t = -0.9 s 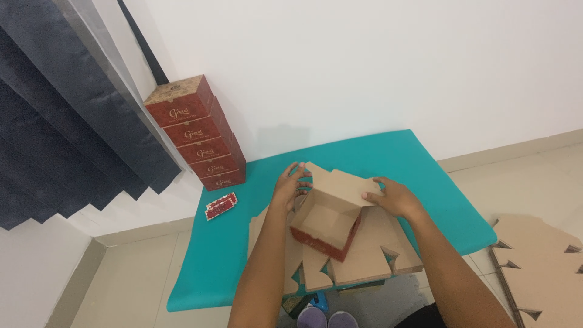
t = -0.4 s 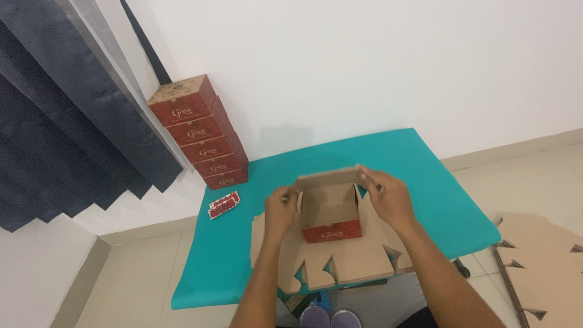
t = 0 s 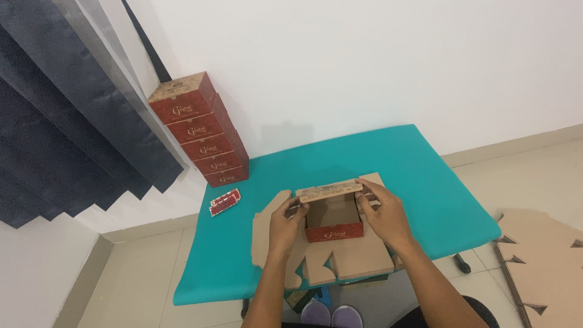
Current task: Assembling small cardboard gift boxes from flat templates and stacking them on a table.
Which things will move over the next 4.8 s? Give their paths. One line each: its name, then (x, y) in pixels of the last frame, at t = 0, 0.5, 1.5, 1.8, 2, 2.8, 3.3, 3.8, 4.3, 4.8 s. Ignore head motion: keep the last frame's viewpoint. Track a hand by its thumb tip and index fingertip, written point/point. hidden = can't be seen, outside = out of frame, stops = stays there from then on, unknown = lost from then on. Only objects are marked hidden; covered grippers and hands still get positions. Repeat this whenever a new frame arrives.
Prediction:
small red and white card: (225, 200) (225, 200) (225, 198) (218, 192) (281, 215) (345, 219) (345, 219) hidden hidden hidden
left hand: (309, 203)/(302, 197) (313, 212)/(304, 203) (214, 214)/(219, 210) (212, 204)/(211, 196) (275, 230)/(268, 214) (320, 234)/(300, 211) (304, 210)/(310, 202) (319, 217)/(309, 201) (320, 219)/(312, 204) (317, 217)/(313, 202)
right hand: (361, 195)/(358, 181) (359, 207)/(358, 191) (362, 205)/(363, 182) (384, 215)/(386, 186) (361, 217)/(348, 223) (366, 217)/(363, 212) (374, 192)/(367, 189) (368, 209)/(361, 193) stops

